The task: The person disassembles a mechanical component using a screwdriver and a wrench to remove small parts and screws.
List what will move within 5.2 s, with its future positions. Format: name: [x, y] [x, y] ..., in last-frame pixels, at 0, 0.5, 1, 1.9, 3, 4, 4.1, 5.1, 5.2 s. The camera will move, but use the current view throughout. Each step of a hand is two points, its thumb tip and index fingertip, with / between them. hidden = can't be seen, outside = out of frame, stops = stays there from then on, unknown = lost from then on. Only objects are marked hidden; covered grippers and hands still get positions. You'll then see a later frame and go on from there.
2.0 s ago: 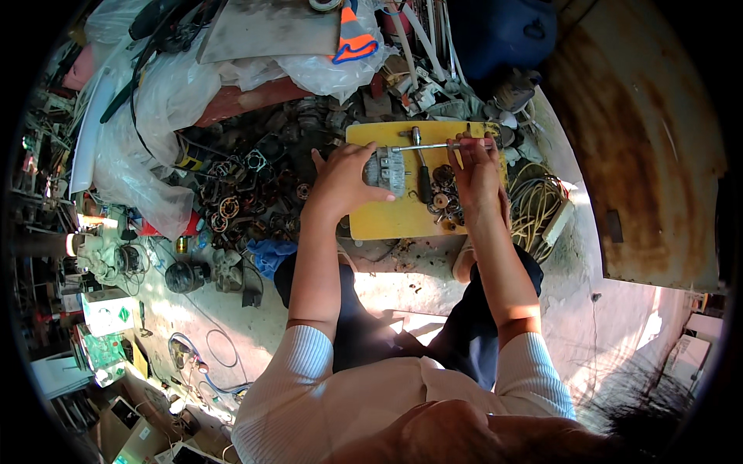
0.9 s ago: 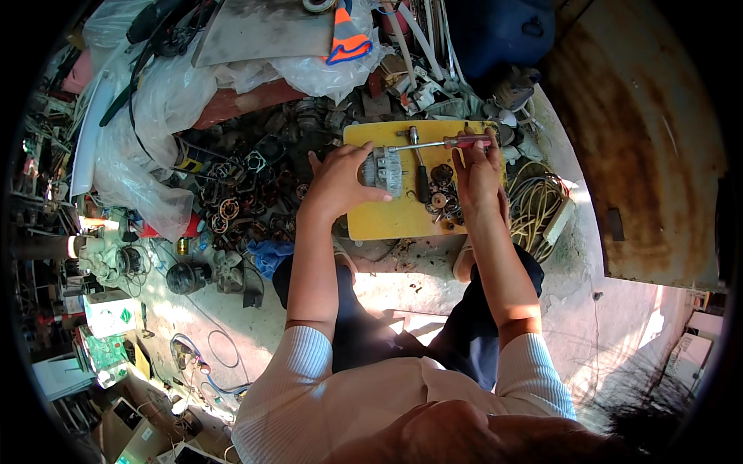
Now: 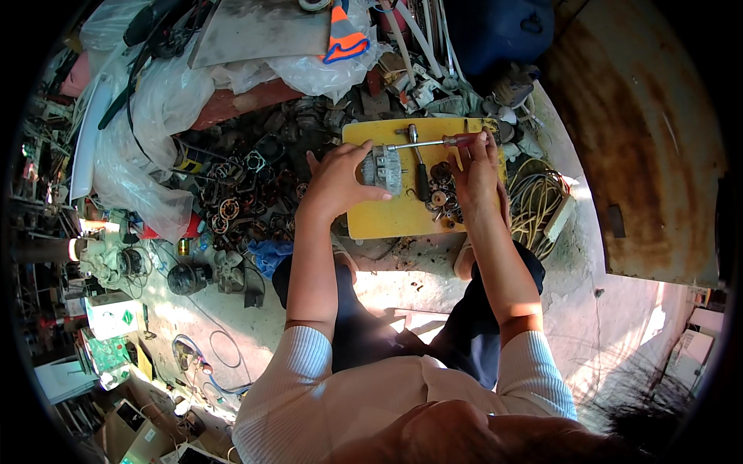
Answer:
red-handled socket screwdriver: [440, 142] [441, 141] [469, 172] [436, 208] [438, 208] [498, 185] [494, 182] [449, 130] [452, 130]
gray metal alternator housing: [381, 169] [383, 170] [386, 176] [386, 178] [385, 179] [388, 179] [388, 177] [381, 153] [381, 151]
left hand: [387, 200]/[366, 142] [387, 200]/[369, 141] [388, 208]/[376, 147] [372, 157]/[369, 151] [335, 132]/[336, 144] [389, 209]/[386, 153] [389, 207]/[387, 153] [384, 136]/[367, 121] [388, 150]/[359, 114]
right hand: [481, 134]/[484, 129] [477, 134]/[484, 127] [498, 127]/[493, 122] [401, 183]/[402, 158] [399, 180]/[402, 157] [503, 127]/[491, 144] [517, 120]/[498, 137] [497, 126]/[470, 132] [500, 127]/[475, 133]

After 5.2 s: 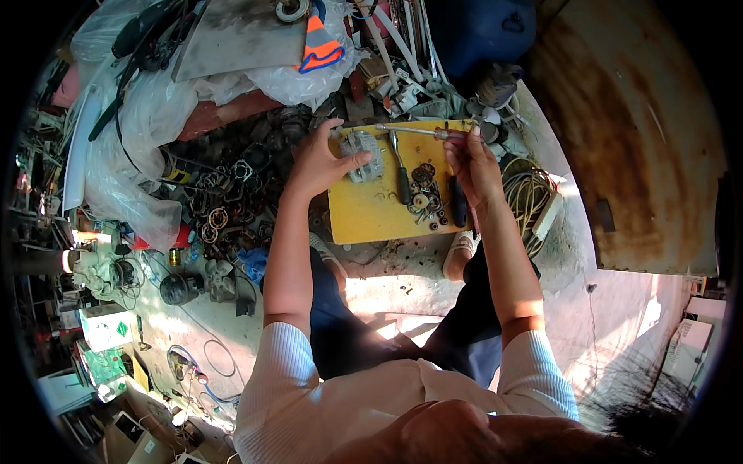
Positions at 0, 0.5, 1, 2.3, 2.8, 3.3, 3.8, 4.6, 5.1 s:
left hand: [367, 156]/[339, 121] [366, 191]/[349, 139] stops
right hand: [478, 127]/[453, 134] [473, 128]/[447, 137] [467, 128]/[445, 138] [463, 133]/[464, 124] [461, 135]/[459, 129] [463, 134]/[459, 129] [463, 134]/[460, 129] [466, 132]/[462, 122] [460, 130]/[452, 132]

